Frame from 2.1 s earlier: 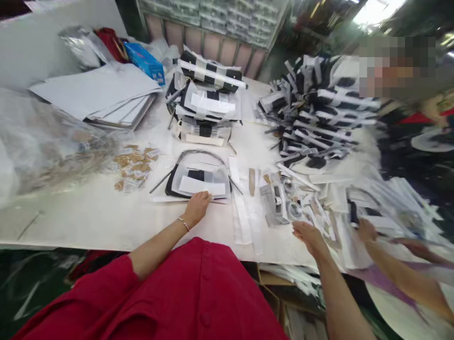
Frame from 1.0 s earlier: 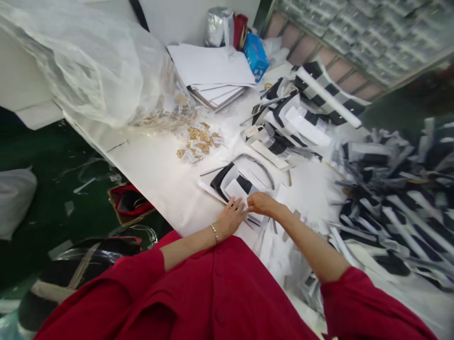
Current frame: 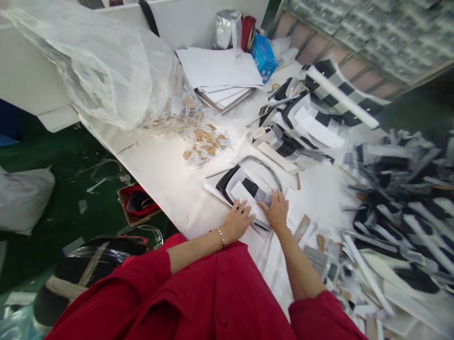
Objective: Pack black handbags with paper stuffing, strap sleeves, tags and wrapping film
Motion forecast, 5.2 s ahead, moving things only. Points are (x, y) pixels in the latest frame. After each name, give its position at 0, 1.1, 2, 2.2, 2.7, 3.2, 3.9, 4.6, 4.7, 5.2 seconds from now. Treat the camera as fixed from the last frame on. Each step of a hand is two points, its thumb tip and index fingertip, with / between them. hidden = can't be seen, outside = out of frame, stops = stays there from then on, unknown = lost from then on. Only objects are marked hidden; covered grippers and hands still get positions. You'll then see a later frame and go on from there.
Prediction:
left hand: (248, 221)/(255, 216) (226, 199)/(238, 192) (233, 185)/(235, 183) (232, 184)/(234, 182) (218, 194)/(234, 183) (220, 185)/(227, 186) (220, 187)/(231, 191) (218, 186)/(231, 189) (219, 187)/(231, 189) (230, 178)/(240, 181)
right hand: (263, 199)/(273, 190) (248, 207)/(245, 205) (255, 212)/(262, 209) (242, 203)/(250, 195) (229, 202)/(237, 193) (228, 197)/(237, 190) (231, 205)/(232, 205) (236, 194)/(233, 195) (237, 193)/(234, 194) (246, 186)/(239, 187)

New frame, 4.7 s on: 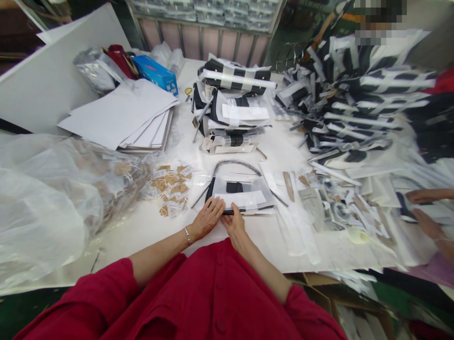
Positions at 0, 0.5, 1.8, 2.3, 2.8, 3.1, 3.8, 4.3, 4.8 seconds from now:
black handbag wrapped in white paper: (238, 195) (238, 191) (236, 186) (235, 187) (236, 186) (235, 186) (235, 184) (235, 184) (232, 174)
translucent wrapping strip: hidden hidden (283, 213) (283, 213) (282, 210) (282, 210) (284, 211) (284, 210) (244, 204)
left hand: (216, 213)/(226, 205) (218, 199)/(227, 194) (214, 196)/(216, 186) (214, 195)/(216, 185) (215, 195)/(216, 186) (215, 196)/(216, 185) (213, 195)/(214, 185) (214, 195)/(214, 185) (210, 190)/(209, 181)
right hand: (233, 204)/(231, 206) (234, 194)/(230, 199) (288, 228)/(289, 231) (293, 212)/(295, 205) (280, 224)/(280, 220) (285, 220)/(283, 224) (287, 219)/(288, 224) (284, 217)/(283, 211) (233, 229)/(237, 231)

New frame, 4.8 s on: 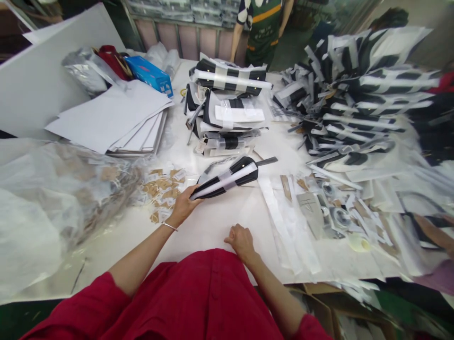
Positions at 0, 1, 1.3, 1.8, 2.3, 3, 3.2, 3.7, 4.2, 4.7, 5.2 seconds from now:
black handbag wrapped in white paper: (226, 178) (233, 205) stops
translucent wrapping strip: (238, 210) (222, 225) (224, 204) (216, 202) (216, 201) (212, 194) (212, 194) (212, 194) (212, 194) (212, 194) (231, 185)
left hand: (201, 196)/(200, 186) (208, 214)/(215, 208) (206, 222)/(214, 215) stops
right hand: (226, 237)/(231, 239) (220, 234)/(212, 228) (228, 187)/(226, 186) (214, 187)/(214, 186) (205, 189)/(211, 191) (220, 180)/(224, 179) (222, 177)/(226, 178) (227, 180)/(233, 187) (226, 180)/(232, 173) (227, 181)/(230, 176) (226, 170)/(229, 172)

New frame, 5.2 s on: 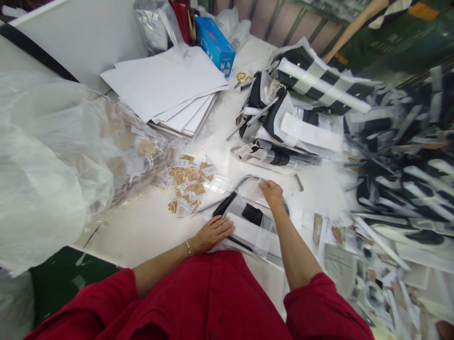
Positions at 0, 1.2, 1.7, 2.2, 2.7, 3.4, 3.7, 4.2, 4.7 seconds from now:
translucent wrapping strip: (266, 210) (273, 224) (265, 222) (265, 219) (265, 228) (264, 243) stops
right hand: (261, 185)/(262, 188) (281, 180)/(281, 182) (257, 189)/(261, 190) (260, 178)/(260, 184) (240, 231)/(235, 227) (246, 264)/(243, 256) (234, 263)/(232, 264) (231, 269)/(230, 258) (238, 264)/(240, 268)

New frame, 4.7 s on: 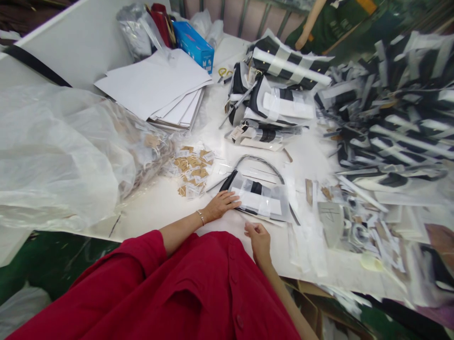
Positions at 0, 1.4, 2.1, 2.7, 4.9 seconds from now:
left hand: (230, 206)/(240, 204) (234, 209)/(241, 209) (238, 218)/(237, 213) (242, 208)/(236, 210) (243, 215)/(245, 206)
right hand: (246, 223)/(248, 227) (247, 208)/(240, 205) (243, 215)/(240, 212) (246, 200)/(245, 205) (361, 241)/(353, 239)

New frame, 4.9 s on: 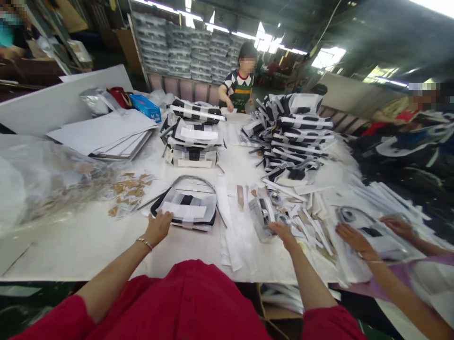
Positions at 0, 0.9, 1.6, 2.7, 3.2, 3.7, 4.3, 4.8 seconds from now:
clear plastic strap sleeve: hidden hidden hidden hidden (148, 188) (152, 182) (111, 180) (105, 189)
left hand: (165, 221)/(173, 216) (165, 225)/(174, 217) (167, 224)/(173, 215) (165, 225)/(168, 218) (146, 205)/(150, 205) (152, 183)/(151, 183) (115, 172)/(124, 172) (106, 176)/(120, 174)

